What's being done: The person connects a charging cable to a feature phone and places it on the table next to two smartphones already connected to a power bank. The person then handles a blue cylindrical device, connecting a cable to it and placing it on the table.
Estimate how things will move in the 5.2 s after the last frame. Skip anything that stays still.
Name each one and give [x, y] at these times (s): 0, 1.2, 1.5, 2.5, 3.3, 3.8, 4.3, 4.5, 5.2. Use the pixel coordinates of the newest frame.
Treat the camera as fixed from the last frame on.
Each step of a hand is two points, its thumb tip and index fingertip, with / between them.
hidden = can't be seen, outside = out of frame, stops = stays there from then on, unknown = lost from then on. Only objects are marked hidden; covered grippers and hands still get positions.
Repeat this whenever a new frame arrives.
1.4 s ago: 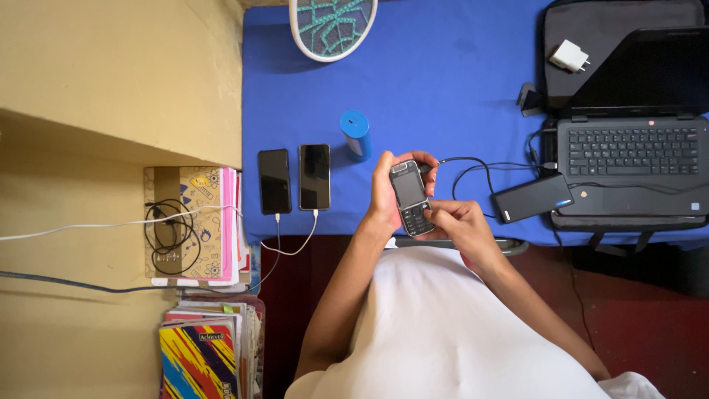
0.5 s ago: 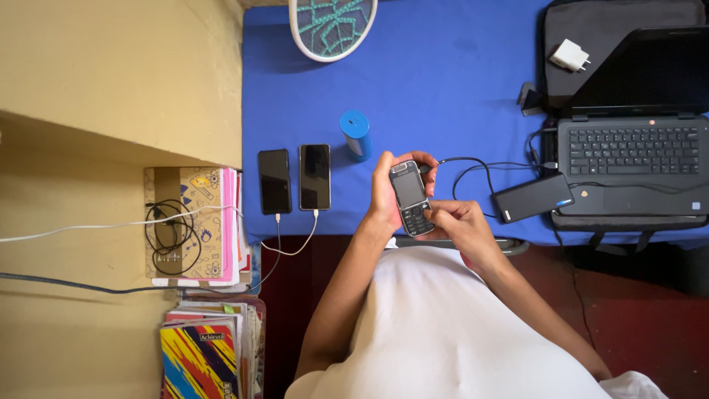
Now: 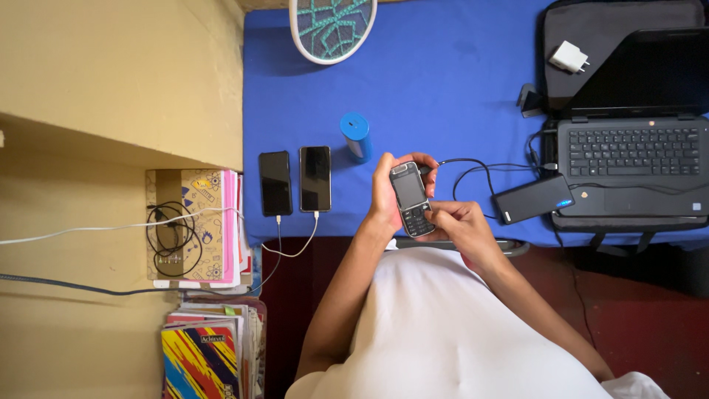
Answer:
black and silver feature phone: [411, 199] [412, 200] [412, 200] [412, 200] [413, 201] [412, 200] [410, 200] [405, 199] [391, 203]
black charging cable: [485, 167] [485, 167] [485, 167] [485, 167] [485, 167] [485, 167] [485, 167] [485, 167] [480, 139]
left hand: [394, 152]/[432, 166] [395, 152]/[432, 166] [395, 152]/[433, 166] [395, 153]/[433, 166] [394, 152]/[432, 166] [396, 153]/[432, 167] [390, 151]/[430, 166] [384, 151]/[424, 164] [369, 163]/[404, 176]
right hand: [433, 211]/[419, 221] [433, 212]/[420, 220] [433, 211]/[419, 217] [432, 211]/[419, 220] [433, 212]/[418, 218] [433, 211]/[418, 217] [428, 210]/[416, 211] [441, 198]/[439, 173] [474, 161]/[481, 134]

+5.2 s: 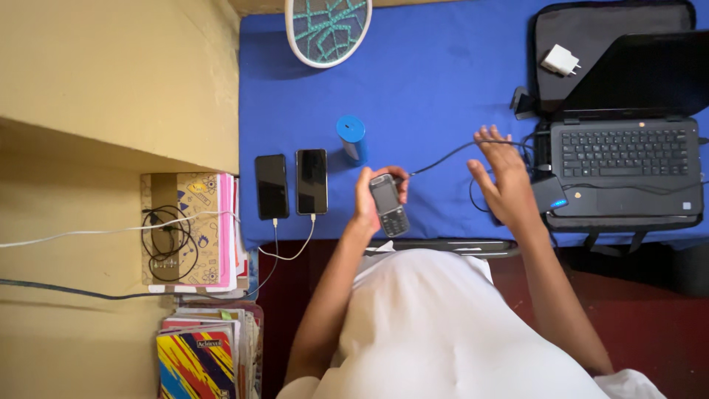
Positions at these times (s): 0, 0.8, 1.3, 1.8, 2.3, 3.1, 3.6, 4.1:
black and silver feature phone: [389, 205] [363, 221] [385, 217] [392, 203] [384, 212] [388, 209] [386, 207] [384, 204]
black charging cable: [476, 142] [488, 119] [506, 153] [504, 140] [478, 146] [488, 158] [485, 155] [482, 153]
left hand: [367, 166]/[402, 178] [350, 192]/[373, 194] [382, 187]/[404, 193] [386, 167]/[411, 180] [381, 181]/[383, 180] [394, 235]/[376, 197] [402, 229]/[376, 197] [396, 223]/[376, 194]
right hand: [471, 163]/[477, 136] [491, 131]/[492, 125] [424, 204]/[424, 188] [409, 191]/[409, 181] [404, 199]/[400, 194] [418, 203]/[412, 193] stops

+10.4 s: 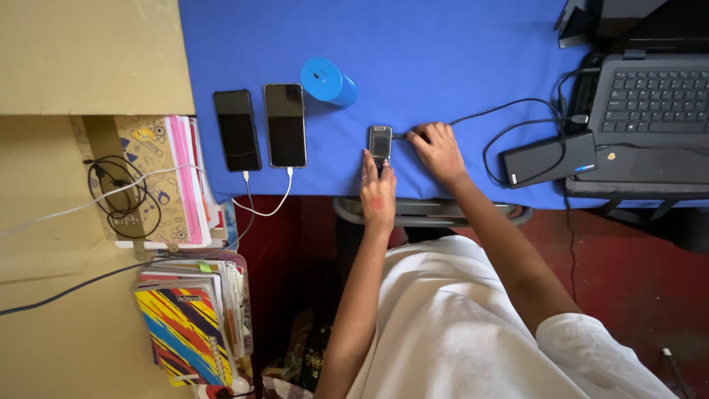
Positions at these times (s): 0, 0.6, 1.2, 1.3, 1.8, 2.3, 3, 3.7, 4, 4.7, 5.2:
black and silver feature phone: [380, 150] [383, 151] [440, 199] [457, 235] [466, 302] [466, 295] [424, 292] [377, 288] [383, 284] [394, 274] [393, 278]
left hand: [391, 170]/[387, 163] [393, 169]/[386, 159] [429, 238]/[405, 197] [411, 235]/[434, 194] [446, 196]/[539, 262] [460, 195]/[529, 255] [428, 185]/[487, 249] [391, 189]/[440, 257] [395, 180]/[446, 247] [405, 173]/[456, 238] [410, 179]/[455, 247]
right hand: [416, 144]/[408, 134] [409, 148]/[411, 133] [454, 213]/[435, 191] [473, 249]/[447, 216] [488, 328]/[453, 283] [493, 322]/[453, 274] [448, 321]/[412, 277] [401, 321]/[370, 274] [407, 315]/[376, 271] [418, 304]/[387, 260] [416, 308]/[385, 266]

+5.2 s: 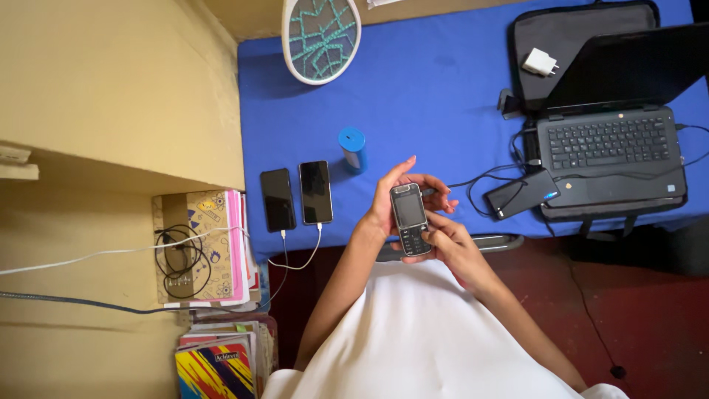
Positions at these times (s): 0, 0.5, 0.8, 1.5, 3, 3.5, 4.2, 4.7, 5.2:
black and silver feature phone: [410, 219] [410, 223] [410, 225] [408, 227] [400, 207] [367, 212] [336, 158] [371, 151] [378, 161]
blue cylindrical device: [353, 150] [353, 150] [353, 150] [353, 150] [353, 150] [353, 150] [354, 143] [389, 148] [399, 158]
black charging cable: [485, 174] [485, 174] [485, 174] [485, 174] [485, 174] [468, 185] [466, 158] [510, 171] [505, 170]
left hand: [410, 156]/[442, 190] [410, 158]/[442, 193] [410, 159]/[442, 195] [408, 162]/[439, 197] [393, 179]/[405, 182] [361, 184]/[371, 188] [351, 154]/[331, 135] [394, 153]/[381, 124] [398, 168]/[396, 131]
right hand: [427, 232]/[404, 216] [427, 236]/[404, 218] [428, 238]/[403, 220] [419, 237]/[400, 219] [416, 211]/[412, 196] [390, 202]/[383, 187] [356, 116]/[351, 111] [421, 131]/[414, 127] [421, 146]/[419, 137]

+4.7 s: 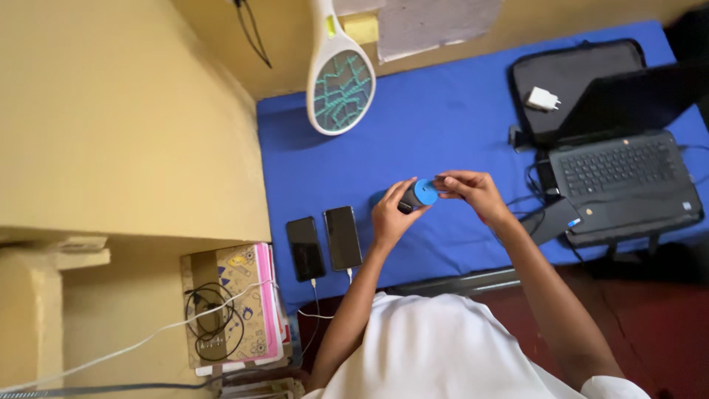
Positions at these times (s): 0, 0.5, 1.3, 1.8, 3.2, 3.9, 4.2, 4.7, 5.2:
black and silver feature phone: [405, 204] [414, 213] [403, 209] [397, 211] [411, 223] [407, 228] [351, 214] [281, 189] [279, 192]
blue cylindrical device: [414, 196] [426, 203] [413, 199] [408, 198] [423, 211] [422, 212] [357, 196] [281, 171] [272, 164]
black charging cable: [521, 201] [520, 195] [498, 191] [498, 197] [518, 206] [498, 238] [451, 198] [401, 176] [386, 168]
left hand: [428, 205]/[414, 179] [433, 217]/[429, 184] [425, 207]/[415, 177] [423, 207]/[408, 183] [434, 223]/[425, 194] [433, 224]/[420, 195] [374, 202]/[353, 182] [296, 170]/[275, 160] [284, 164]/[265, 153]
right hand: [449, 180]/[441, 176] [455, 196]/[451, 187] [437, 196]/[427, 191] [419, 190]/[415, 187] [445, 213]/[439, 201] [460, 209]/[456, 192] [458, 215]/[457, 194] [411, 212]/[406, 199] [396, 213]/[391, 202]

